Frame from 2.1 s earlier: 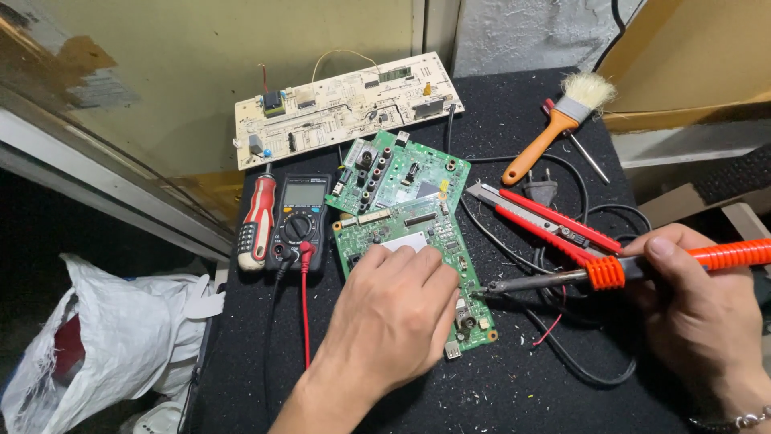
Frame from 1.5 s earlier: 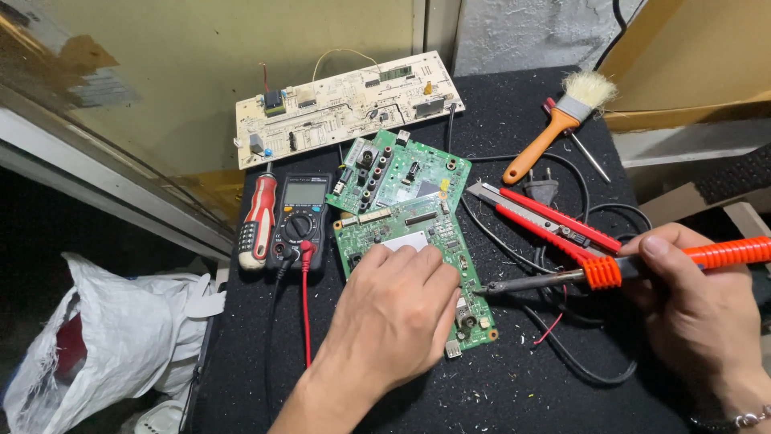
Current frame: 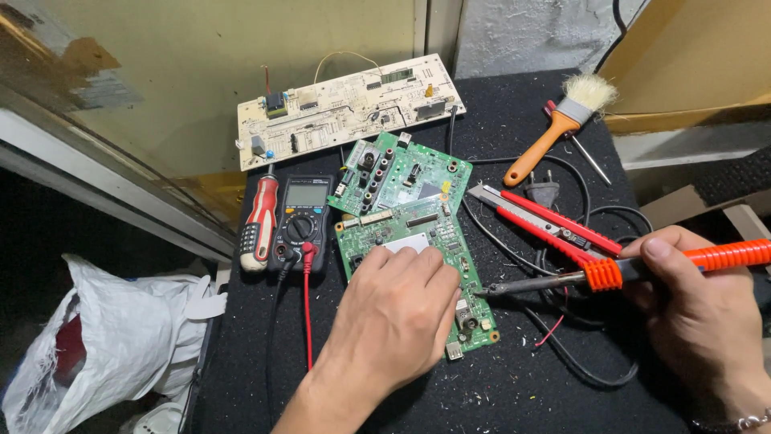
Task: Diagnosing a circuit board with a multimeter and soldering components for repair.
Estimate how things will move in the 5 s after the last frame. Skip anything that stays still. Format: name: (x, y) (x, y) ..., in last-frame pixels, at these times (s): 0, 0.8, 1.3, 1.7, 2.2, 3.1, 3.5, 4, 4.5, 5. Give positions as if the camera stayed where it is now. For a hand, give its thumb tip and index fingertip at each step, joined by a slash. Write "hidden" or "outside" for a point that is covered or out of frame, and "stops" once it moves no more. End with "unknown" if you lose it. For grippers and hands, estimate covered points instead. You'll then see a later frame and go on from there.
left hand: (456, 286)/(440, 299) (460, 294)/(444, 302) (459, 296)/(444, 306) (459, 292)/(444, 304) (463, 292)/(450, 304) (465, 292)/(452, 304) (458, 293)/(453, 305) (455, 297)/(456, 306) (470, 283)/(455, 289) (468, 281)/(453, 285)
right hand: (647, 241)/(632, 262) (646, 244)/(637, 264) (642, 245)/(636, 264) (640, 250)/(632, 264) (637, 249)/(632, 263) (634, 249)/(629, 262) (632, 250)/(628, 266) (635, 247)/(629, 262) (637, 244)/(634, 261) (641, 244)/(632, 263)

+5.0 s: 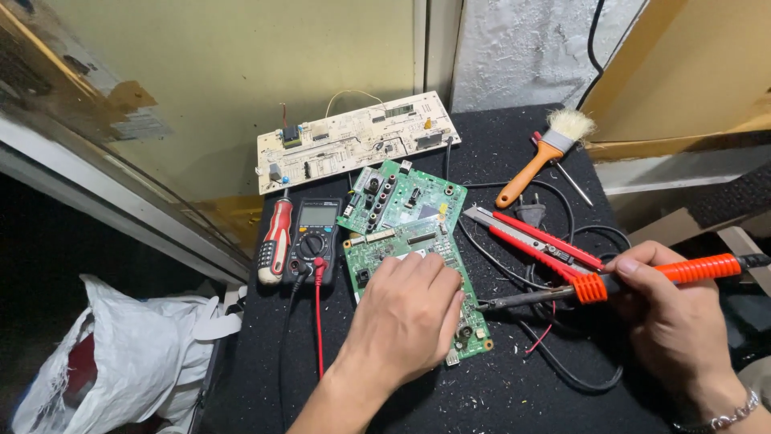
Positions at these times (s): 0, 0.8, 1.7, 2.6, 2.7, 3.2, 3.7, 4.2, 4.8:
left hand: (461, 293)/(447, 297) (446, 281)/(435, 290) stops

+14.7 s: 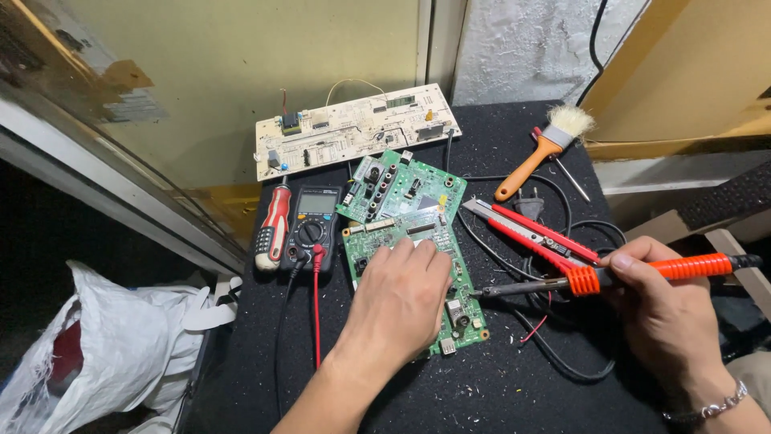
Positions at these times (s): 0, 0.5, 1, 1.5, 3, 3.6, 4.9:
left hand: (444, 274)/(436, 282) (446, 276)/(437, 282) (446, 277)/(437, 282) (446, 277)/(437, 281) (446, 276)/(437, 282) (446, 278)/(436, 281) (450, 298)/(450, 299)

